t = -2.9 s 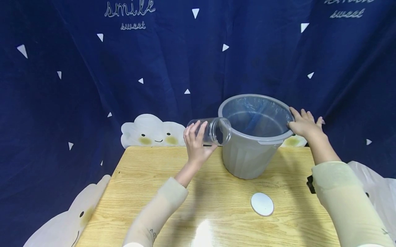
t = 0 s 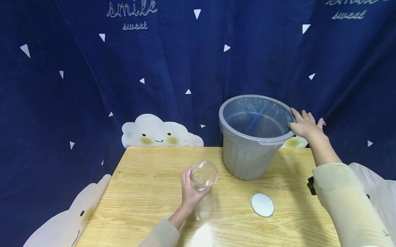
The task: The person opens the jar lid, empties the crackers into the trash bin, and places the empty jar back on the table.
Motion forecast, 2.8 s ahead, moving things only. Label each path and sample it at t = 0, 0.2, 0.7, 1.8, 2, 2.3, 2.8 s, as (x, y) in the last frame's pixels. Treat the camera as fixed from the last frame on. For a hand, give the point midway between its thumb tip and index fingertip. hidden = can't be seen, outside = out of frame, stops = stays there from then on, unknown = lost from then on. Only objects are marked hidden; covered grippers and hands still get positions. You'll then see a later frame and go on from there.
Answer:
clear plastic jar: (203, 176) (203, 179) (205, 187) (206, 196) (206, 197) (206, 197) hidden
left hand: (205, 177) (206, 180) (207, 186) (209, 194) stops

